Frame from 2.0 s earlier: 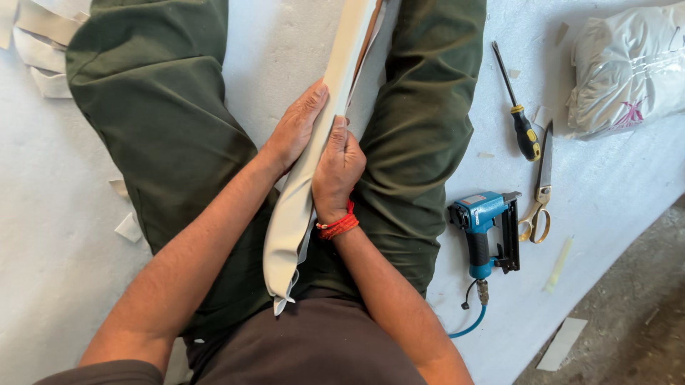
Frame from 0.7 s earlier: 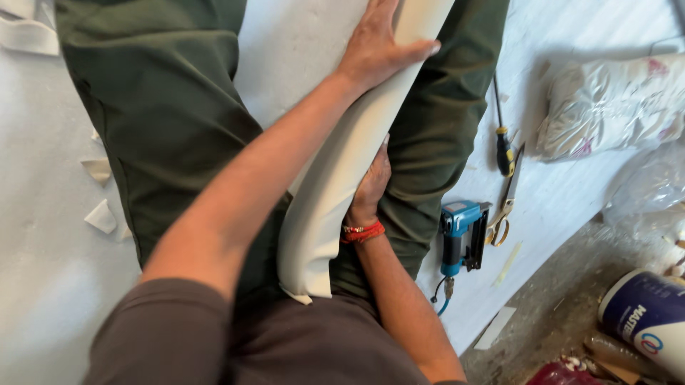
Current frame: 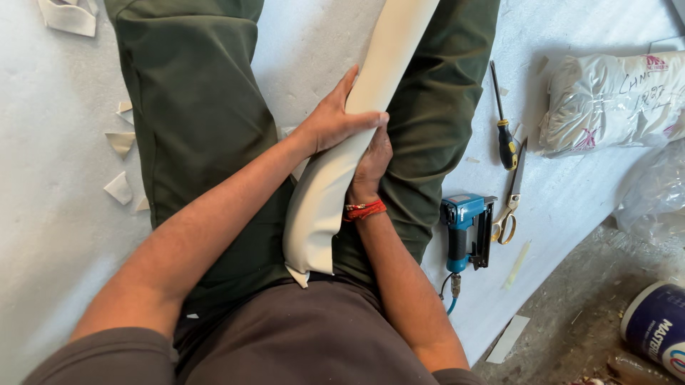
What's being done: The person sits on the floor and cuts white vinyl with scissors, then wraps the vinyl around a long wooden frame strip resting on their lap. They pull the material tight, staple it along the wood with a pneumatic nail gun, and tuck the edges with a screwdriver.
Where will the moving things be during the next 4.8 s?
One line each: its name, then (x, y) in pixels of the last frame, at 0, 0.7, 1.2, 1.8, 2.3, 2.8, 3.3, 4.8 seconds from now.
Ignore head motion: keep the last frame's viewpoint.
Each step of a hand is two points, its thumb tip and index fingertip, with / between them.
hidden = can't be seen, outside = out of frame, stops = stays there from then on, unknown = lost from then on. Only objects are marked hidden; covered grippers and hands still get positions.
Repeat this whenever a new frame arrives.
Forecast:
long wooden strip wrapped in white vinyl: (369, 102) (387, 105) (341, 103) (337, 103) (332, 104) (386, 131) (428, 163) (428, 161)
blue pneumatic staple gun: (467, 226) (467, 226) (467, 226) (467, 226) (467, 226) (467, 226) (465, 224) (491, 201)
left hand: (381, 119)/(361, 74) (377, 84)/(371, 56) (326, 68)/(352, 95) (356, 60)/(326, 20) (337, 120)/(317, 68) (354, 131)/(380, 90) (416, 168)/(420, 117) (411, 179)/(429, 114)
right hand: (380, 122)/(360, 116) (400, 132)/(385, 118) (367, 98)/(341, 118) (357, 103)/(336, 128) (345, 102)/(326, 123) (475, 206)/(501, 204) (447, 240)/(487, 216) (468, 220)/(473, 210)

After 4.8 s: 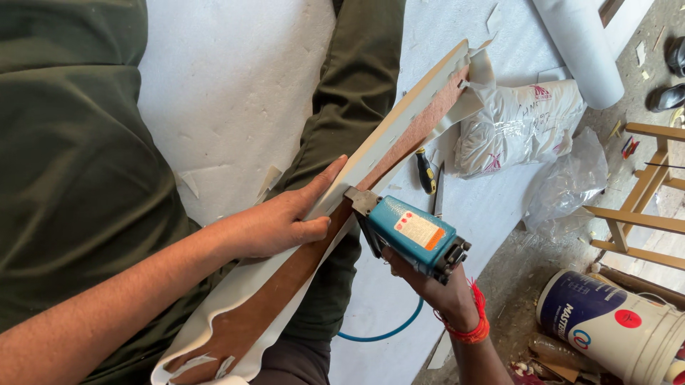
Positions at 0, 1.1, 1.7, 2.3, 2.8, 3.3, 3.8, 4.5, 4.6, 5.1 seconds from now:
long wooden strip wrapped in white vinyl: (342, 203) (255, 144) (260, 109) (266, 109) (270, 111) (257, 109) (263, 97) (251, 95) stops
blue pneumatic staple gun: (409, 235) (380, 241) stops
left hand: (326, 224)/(341, 153) (243, 161)/(230, 97) (240, 186)/(235, 129) (255, 226)/(258, 176) (268, 91)/(238, 43) (278, 143)/(252, 86) (265, 158)/(254, 113) (264, 89)/(224, 33) (267, 104)/(227, 44) (245, 119)/(233, 74)
right hand: (389, 255)/(395, 242) (369, 258)/(398, 233) (291, 135)/(267, 138) (292, 123)/(265, 141) (289, 125)/(259, 122) (273, 124)/(252, 116) (289, 120)/(250, 120) (273, 121)/(244, 123) (271, 124)/(246, 119) (267, 116)/(238, 123)

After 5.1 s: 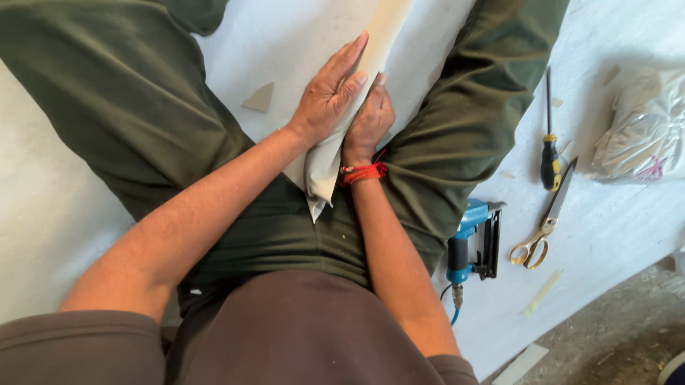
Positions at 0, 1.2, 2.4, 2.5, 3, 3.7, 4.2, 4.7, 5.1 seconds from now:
long wooden strip wrapped in white vinyl: (375, 53) (365, 89) (381, 140) (381, 139) (381, 131) (384, 126) (377, 70) (369, 63) (322, 71)
blue pneumatic staple gun: (474, 234) (474, 234) (447, 229) (451, 232) (468, 205) (484, 186) (512, 213) (472, 229) (472, 229)
left hand: (367, 75)/(365, 29) (336, 117)/(337, 48) (345, 201)/(354, 132) (346, 200)/(354, 131) (346, 198)/(359, 128) (344, 199)/(358, 128) (348, 121)/(348, 54) (336, 84)/(348, 33) (196, 138)/(252, 95)
right hand: (386, 76)/(358, 81) (426, 160)/(422, 147) (457, 275)/(443, 250) (456, 273)/(438, 252) (468, 252)/(454, 230) (475, 220)/(471, 204) (486, 228)/(538, 210) (395, 182)/(375, 165) (318, 141)/(310, 130)

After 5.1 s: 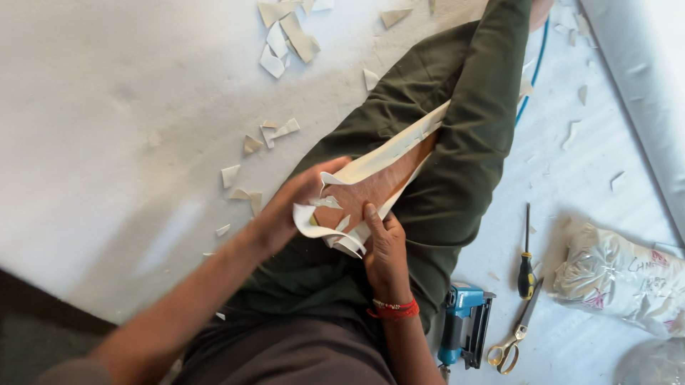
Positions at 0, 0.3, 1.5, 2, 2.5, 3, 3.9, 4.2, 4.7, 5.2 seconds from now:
long wooden strip wrapped in white vinyl: (405, 158) (408, 165) (401, 153) (404, 165) (407, 176) (409, 182) (376, 207) (380, 213) (382, 215) (375, 218)
left hand: (326, 171)/(348, 157) (333, 237)/(345, 208) (340, 233)/(342, 191) (344, 258)/(345, 186) (350, 271)/(366, 195) (345, 284)/(361, 193) (302, 315)/(328, 231) (341, 225)/(368, 240) (359, 224)/(366, 205) (356, 243)/(358, 213)
right hand: (375, 205)/(363, 196) (400, 232)/(403, 223) (370, 205)/(354, 232) (355, 238)/(352, 255) (362, 253)/(370, 275) (422, 238)/(381, 254) (353, 260)/(337, 272) (362, 265)/(347, 280) (365, 280)/(349, 293) (361, 292)/(340, 290)

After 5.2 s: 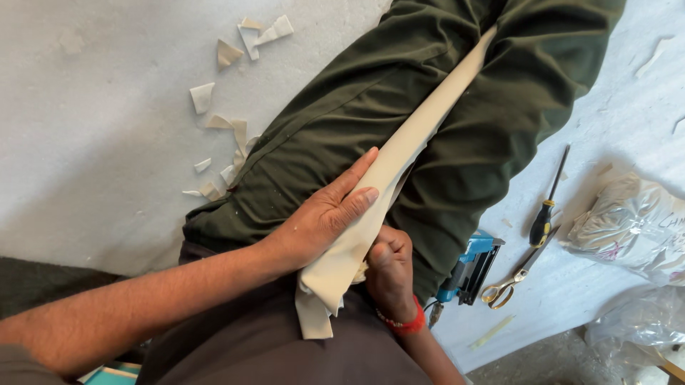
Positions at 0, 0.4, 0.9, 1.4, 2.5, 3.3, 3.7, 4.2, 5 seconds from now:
long wooden strip wrapped in white vinyl: (394, 163) (393, 166) (398, 154) (397, 152) (399, 148) (395, 148) (399, 144) (398, 140) (398, 138)
blue pneumatic staple gun: (471, 267) (471, 267) (471, 267) (471, 267) (471, 267) (541, 304) (410, 271) (412, 267) (415, 240)
left hand: (371, 196)/(373, 153) (370, 205)/(372, 156) (354, 225)/(369, 167) (367, 148)/(375, 176) (331, 214)/(358, 148) (317, 225)/(363, 143) (320, 227)/(366, 141) (320, 228)/(368, 146) (312, 234)/(369, 146)
right hand: (371, 248)/(347, 240) (361, 253)/(342, 254) (361, 232)/(339, 234) (365, 224)/(344, 232) (466, 265)/(467, 261) (479, 295)/(485, 279) (394, 313)/(392, 285) (394, 299)/(398, 282) (400, 281)/(401, 255)

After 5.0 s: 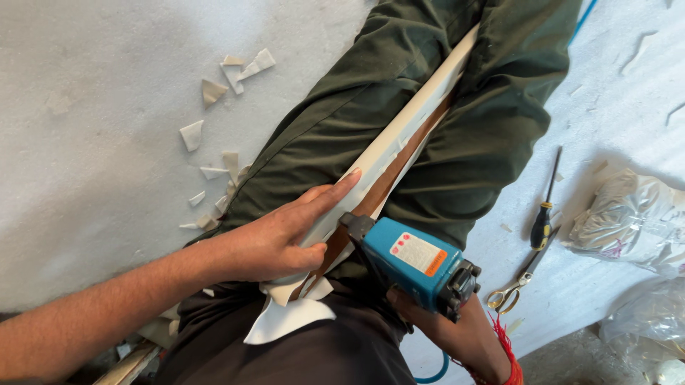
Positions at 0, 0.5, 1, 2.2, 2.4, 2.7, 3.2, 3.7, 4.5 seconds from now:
long wooden strip wrapped in white vinyl: (385, 160) (390, 161) (423, 115) (401, 118) (398, 109) (394, 97) (397, 95) (403, 124) (403, 129)
blue pneumatic staple gun: (410, 259) (469, 274) (486, 252) (440, 270) stops
left hand: (309, 259)/(359, 170) (312, 256)/(356, 168) (366, 183)/(408, 95) (313, 222)/(306, 179) (318, 226)/(302, 176) (317, 210)/(306, 180) (332, 206)/(316, 144) (339, 235)/(323, 168) (321, 226)/(305, 216)
right hand: (400, 298)/(400, 271) (433, 307)/(440, 296) (466, 264)/(503, 250) (352, 175)/(331, 207) (349, 172)/(336, 198) (348, 159)/(328, 198) (342, 179)/(348, 209) (353, 221)/(354, 246) (339, 226)/(333, 230)

